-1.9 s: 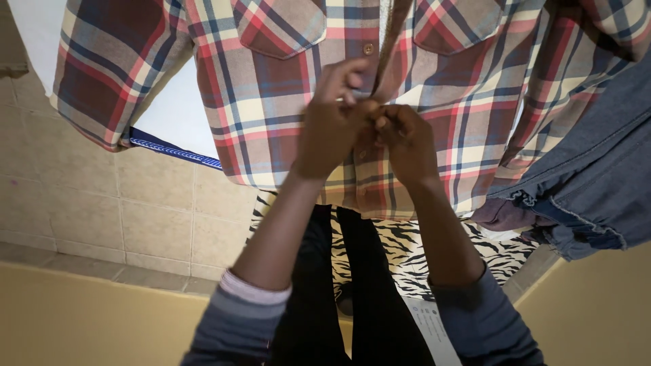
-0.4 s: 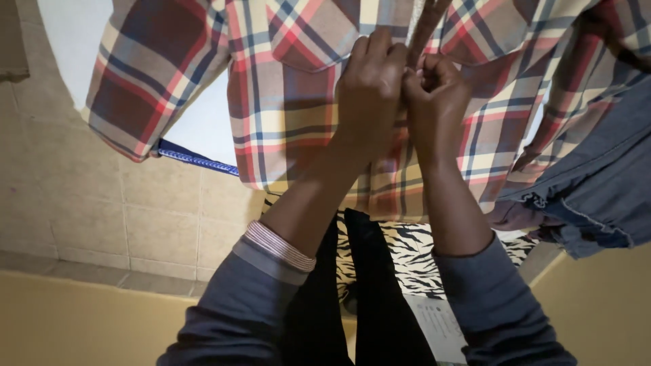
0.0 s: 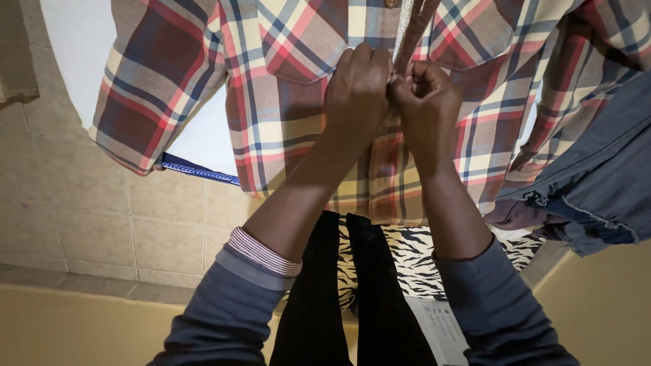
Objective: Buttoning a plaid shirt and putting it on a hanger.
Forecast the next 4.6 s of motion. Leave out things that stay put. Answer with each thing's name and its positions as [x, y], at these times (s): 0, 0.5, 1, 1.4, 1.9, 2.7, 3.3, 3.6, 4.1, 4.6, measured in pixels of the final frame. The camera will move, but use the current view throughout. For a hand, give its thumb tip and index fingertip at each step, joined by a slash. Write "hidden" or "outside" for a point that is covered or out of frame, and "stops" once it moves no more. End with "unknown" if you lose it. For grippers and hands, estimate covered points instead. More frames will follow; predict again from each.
plaid shirt: [387, 69] [384, 68] [381, 68] [378, 74] [375, 77] [375, 80] [371, 78] [366, 81] [362, 82] [357, 85]
left hand: [385, 74]/[383, 66] [389, 71]/[391, 62] [382, 65]/[377, 49] [378, 68]/[377, 52] [375, 71]/[376, 60] [374, 74]/[365, 64] [381, 78]/[375, 63] [379, 80]/[365, 65] [378, 77]/[367, 60] [384, 90]/[378, 49]
right hand: [397, 78]/[399, 79] [397, 74]/[395, 71] [396, 77]/[392, 68] [389, 77]/[388, 69] [386, 81]/[387, 74] [385, 82]/[384, 78] [393, 82]/[395, 74] [380, 81]/[383, 81] [391, 76]/[382, 83] [381, 75]/[373, 87]

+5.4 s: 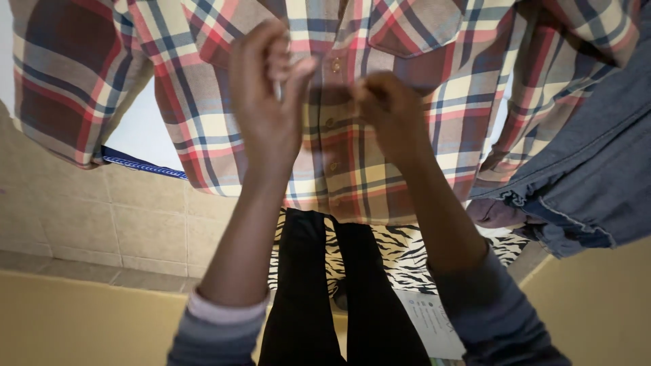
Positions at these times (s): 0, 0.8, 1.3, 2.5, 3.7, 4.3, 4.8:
plaid shirt: [334, 67] [338, 72] [350, 109] [362, 127] [372, 128] [372, 129] [367, 127]
left hand: [315, 68]/[289, 34] [206, 194]/[207, 197] [243, 220]/[226, 215] [363, 98]/[363, 69] [379, 108]/[379, 98] [383, 107]/[378, 104] [382, 112]/[366, 96]
right hand: [362, 92]/[363, 95] [472, 173]/[492, 169] [459, 216]/[467, 220] [379, 114]/[381, 120] [388, 118]/[393, 113] [384, 129]/[385, 112] [387, 118]/[402, 103]

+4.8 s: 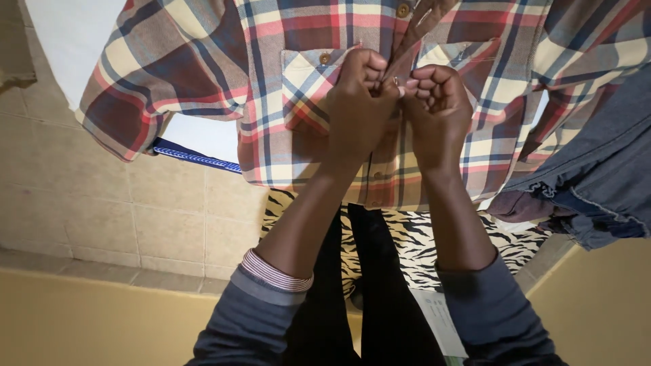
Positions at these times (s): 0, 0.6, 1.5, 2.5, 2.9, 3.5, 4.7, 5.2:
left hand: [399, 83]/[382, 67] [391, 79]/[383, 67] [402, 5]/outside outside/[405, 5] [424, 12]/outside [406, 15]/outside [413, 8]/[410, 9] [416, 6]/[410, 6]
right hand: [403, 91]/[417, 74] [403, 87]/[407, 74] [427, 10]/[427, 18] [419, 14]/[425, 20] [422, 8]/[421, 17] [420, 21]/[431, 14] [427, 14]/[433, 38] [423, 11]/[431, 29]

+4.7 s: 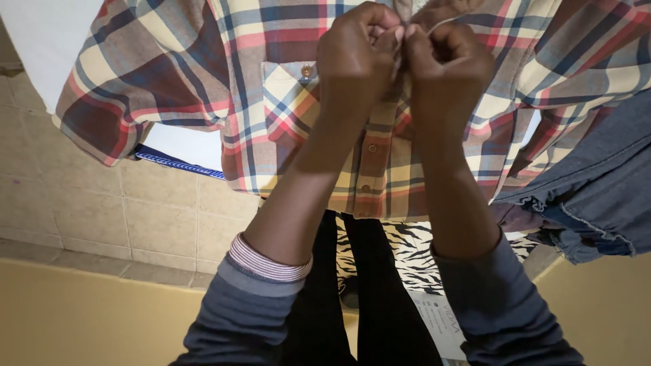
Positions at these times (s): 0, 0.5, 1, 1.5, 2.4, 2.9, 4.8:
left hand: [399, 24]/[396, 25] [401, 23]/[396, 22] [396, 27]/[400, 22] [402, 31]/[394, 14] [392, 15]/[376, 20] [385, 14]/[384, 8] unknown
right hand: [413, 30]/[418, 53] [408, 27]/[416, 45] [420, 38]/[404, 36] [404, 30]/[396, 31] [406, 19]/[417, 20] [396, 21]/[417, 23] [372, 40]/outside

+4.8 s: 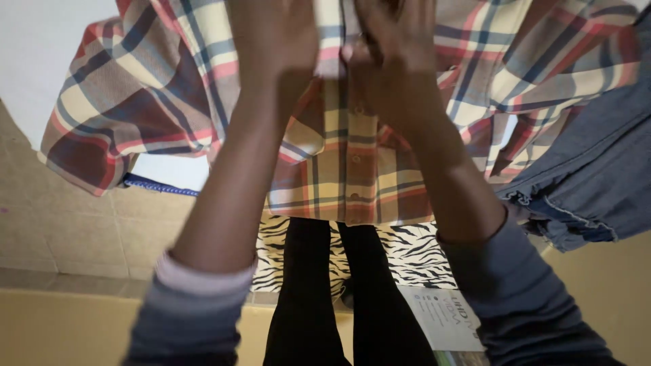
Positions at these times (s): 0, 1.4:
plaid shirt: [354, 107] outside

